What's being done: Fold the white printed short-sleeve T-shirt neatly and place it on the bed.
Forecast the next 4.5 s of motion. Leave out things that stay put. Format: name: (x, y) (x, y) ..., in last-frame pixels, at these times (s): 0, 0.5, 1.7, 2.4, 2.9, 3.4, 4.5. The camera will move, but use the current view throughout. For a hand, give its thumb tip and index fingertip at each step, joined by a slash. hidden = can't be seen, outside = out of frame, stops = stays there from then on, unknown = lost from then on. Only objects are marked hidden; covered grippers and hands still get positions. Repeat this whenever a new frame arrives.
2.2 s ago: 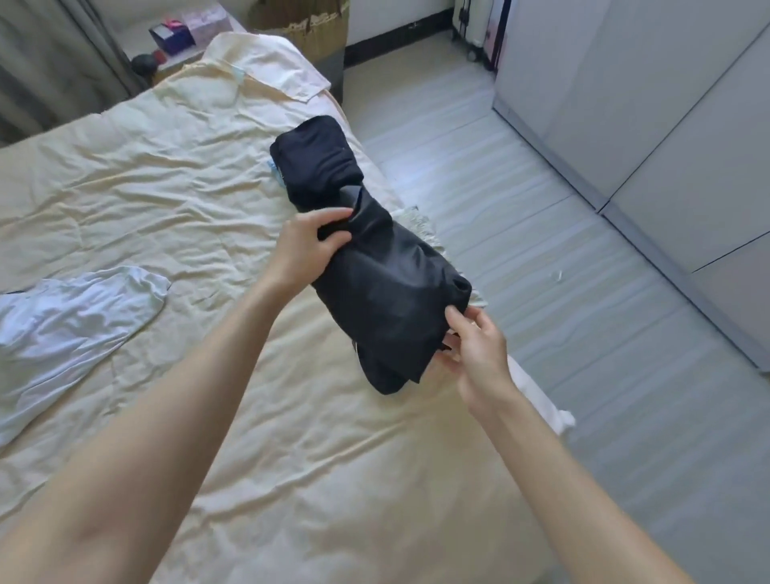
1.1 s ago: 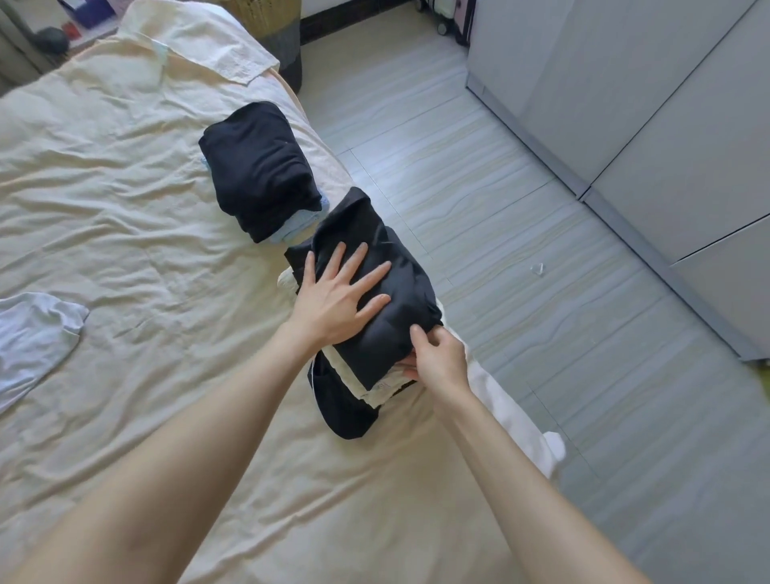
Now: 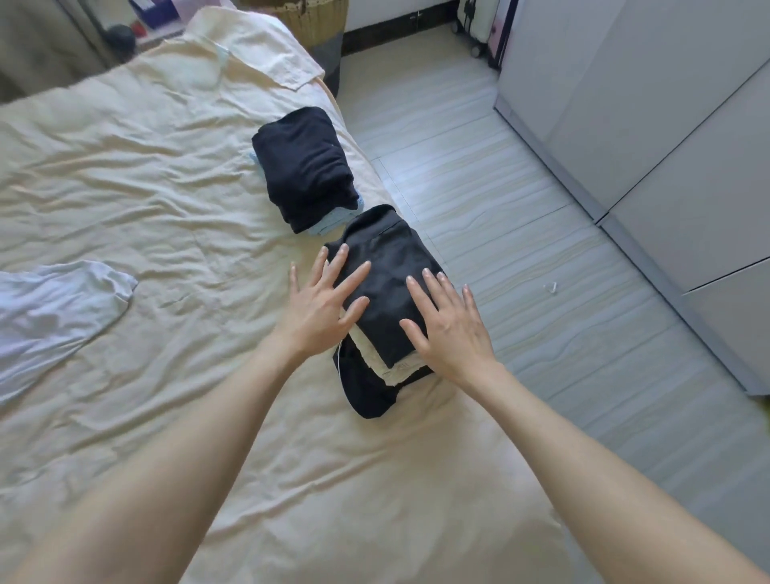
white T-shirt with bear print: (54, 315) (54, 315) (54, 315) outside outside hidden hidden
left hand: (364, 295)/(366, 257) (97, 564)/(70, 512) outside outside outside unknown
right hand: (404, 317)/(410, 272) (153, 513)/(146, 444) outside outside outside unknown

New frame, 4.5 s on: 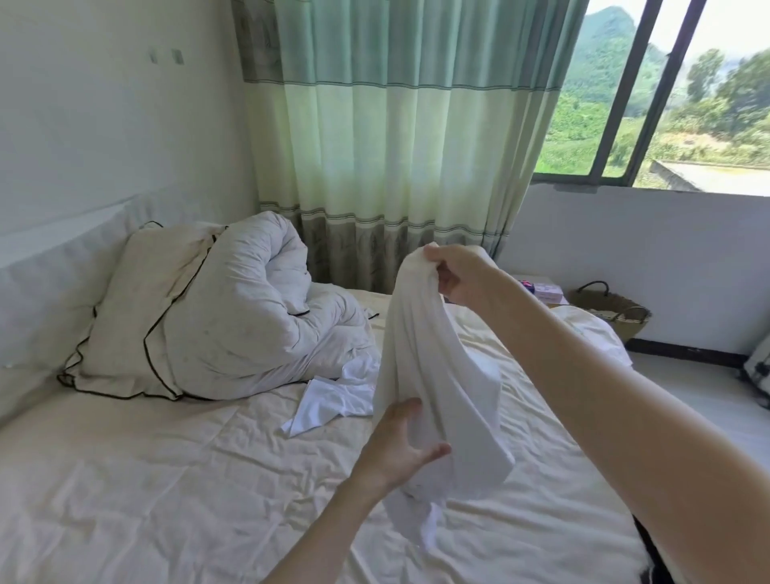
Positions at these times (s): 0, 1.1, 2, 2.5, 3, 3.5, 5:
white T-shirt with bear print: (439, 391) (359, 433) (428, 439) (365, 425) (352, 411) (378, 380) (378, 392)
left hand: (450, 445)/(419, 398) (385, 298)/(391, 298) (402, 328)/(377, 321) (367, 264)/(376, 269) (290, 288)/(297, 288) (324, 269)/(328, 265) (323, 229)/(309, 235)
right hand: (421, 256)/(426, 255) (401, 369)/(419, 329) (376, 272)/(379, 281) (396, 296)/(391, 280) (422, 251)/(396, 250) (466, 231)/(472, 236) (485, 285)/(494, 297)

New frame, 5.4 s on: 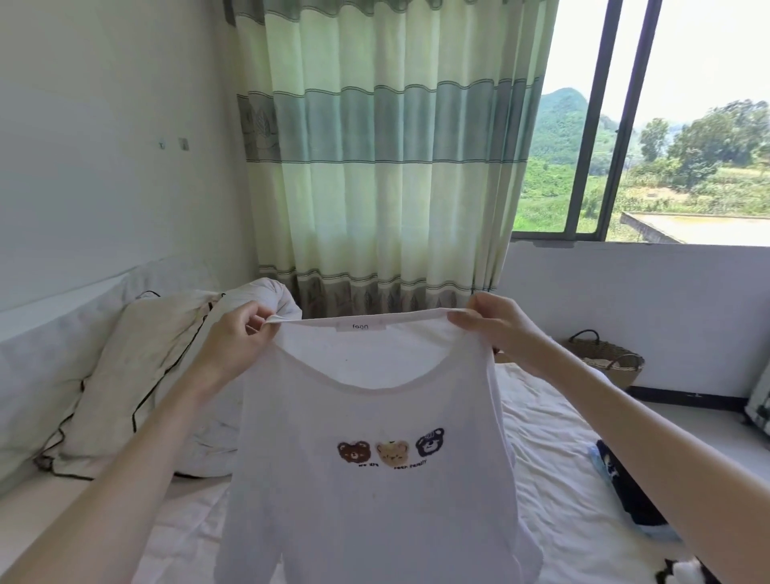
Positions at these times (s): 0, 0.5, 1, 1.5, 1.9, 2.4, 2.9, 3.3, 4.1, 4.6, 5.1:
white T-shirt with bear print: (383, 464) (367, 506) outside outside hidden outside outside outside outside outside outside
left hand: (279, 316)/(277, 322) (300, 399)/(291, 387) (276, 525)/(277, 526) outside outside (162, 520)/(120, 539) (179, 508)/(157, 523) (190, 521)/(175, 531) outside outside outside
right hand: (446, 316)/(478, 320) (458, 338)/(498, 352) (483, 475)/(520, 488) outside outside (376, 438)/(389, 442) (297, 464)/(305, 468) (289, 475)/(296, 479) outside outside outside

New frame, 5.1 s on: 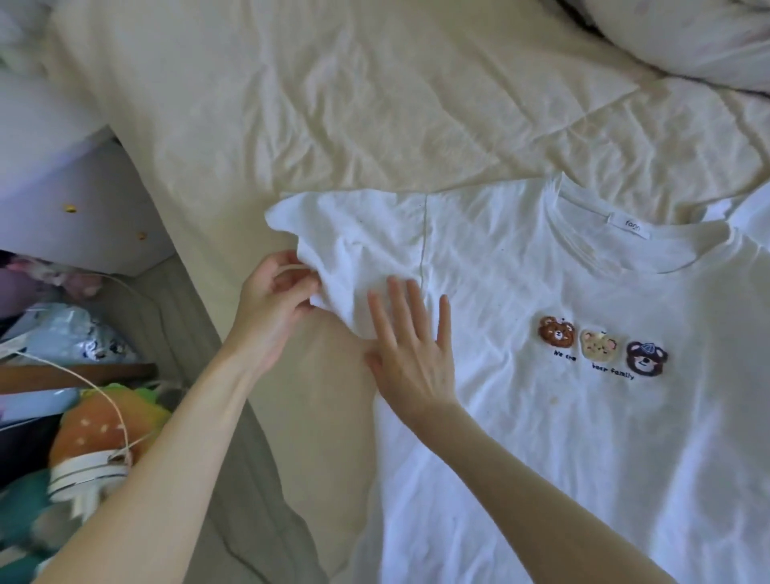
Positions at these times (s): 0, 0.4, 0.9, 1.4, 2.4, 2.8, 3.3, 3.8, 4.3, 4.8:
white T-shirt with bear print: (565, 397) (563, 397) (567, 420) (570, 449) (556, 492) (568, 500) (628, 580) (594, 535) (569, 521) (556, 446)
left hand: (315, 278)/(313, 261) (256, 289)/(253, 288) (283, 335)/(296, 339) (366, 525)/(367, 538) outside outside outside outside (651, 494)/(669, 446) (653, 416)/(659, 369)
right hand: (387, 352)/(379, 298) (324, 366)/(332, 314) (412, 427)/(424, 371) outside/(481, 531) outside outside outside outside outside outside

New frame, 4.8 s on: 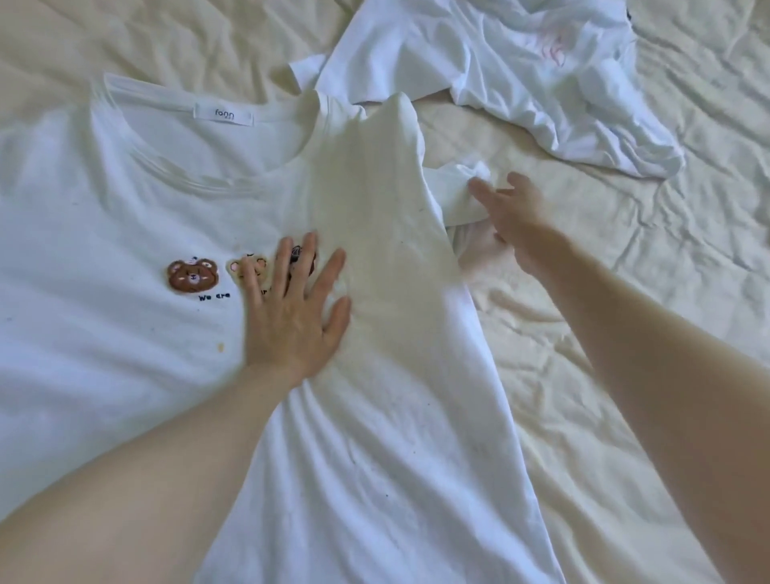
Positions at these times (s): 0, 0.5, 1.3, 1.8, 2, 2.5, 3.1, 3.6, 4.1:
white T-shirt with bear print: (253, 373) (270, 352) (273, 363) (247, 373) (261, 366) (284, 364) (267, 366) (241, 371) (243, 379)
left hand: (340, 298)/(333, 250) (339, 300)/(333, 253) (338, 298)/(332, 253) (240, 214)/(228, 190) (401, 163)/(374, 138) (438, 144)/(439, 149) (384, 199)/(367, 207) (327, 280)/(317, 206) (287, 234)/(286, 233)
right hand: (471, 181)/(492, 178) (642, 177)/(629, 179) (580, 219)/(588, 222) (410, 333)/(415, 295) (424, 294)/(436, 246) (516, 285)/(501, 264) (461, 334)/(459, 292) (382, 390)/(382, 336) (399, 401)/(403, 391)

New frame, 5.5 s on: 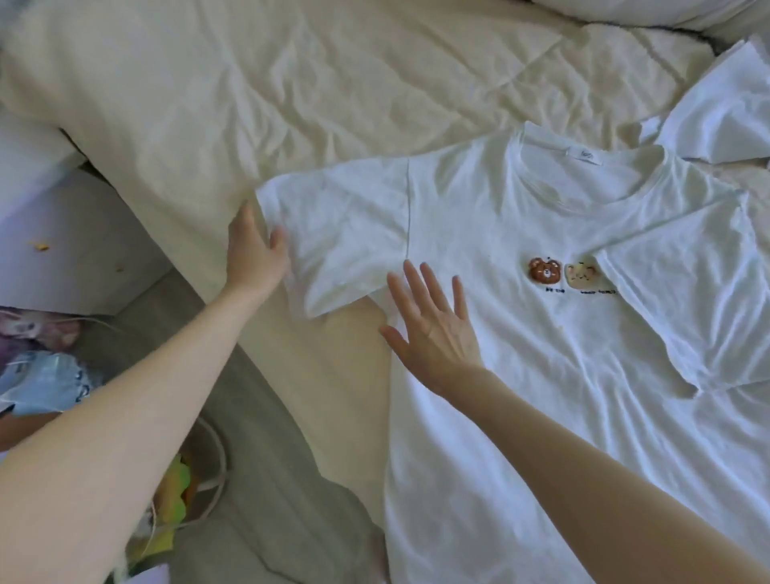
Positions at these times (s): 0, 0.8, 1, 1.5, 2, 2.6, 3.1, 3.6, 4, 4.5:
white T-shirt with bear print: (577, 373) (613, 352) (632, 376) (597, 375) (572, 343) (553, 341) (578, 369) (583, 386) (587, 405) (613, 458)
left hand: (278, 224)/(248, 199) (432, 110)/(415, 104) (533, 217)/(526, 211) (404, 315)/(395, 314) (407, 311)/(403, 310) (422, 279)/(413, 297) (408, 312)/(384, 334) (421, 505)/(418, 495) outside outside
right hand: (382, 322)/(390, 267) (414, 322)/(404, 278) (495, 372)/(495, 332) (513, 297)/(531, 304) (445, 155)/(449, 164) (518, 172)/(536, 181) (514, 293)/(515, 307) (510, 489)/(518, 448) outside outside

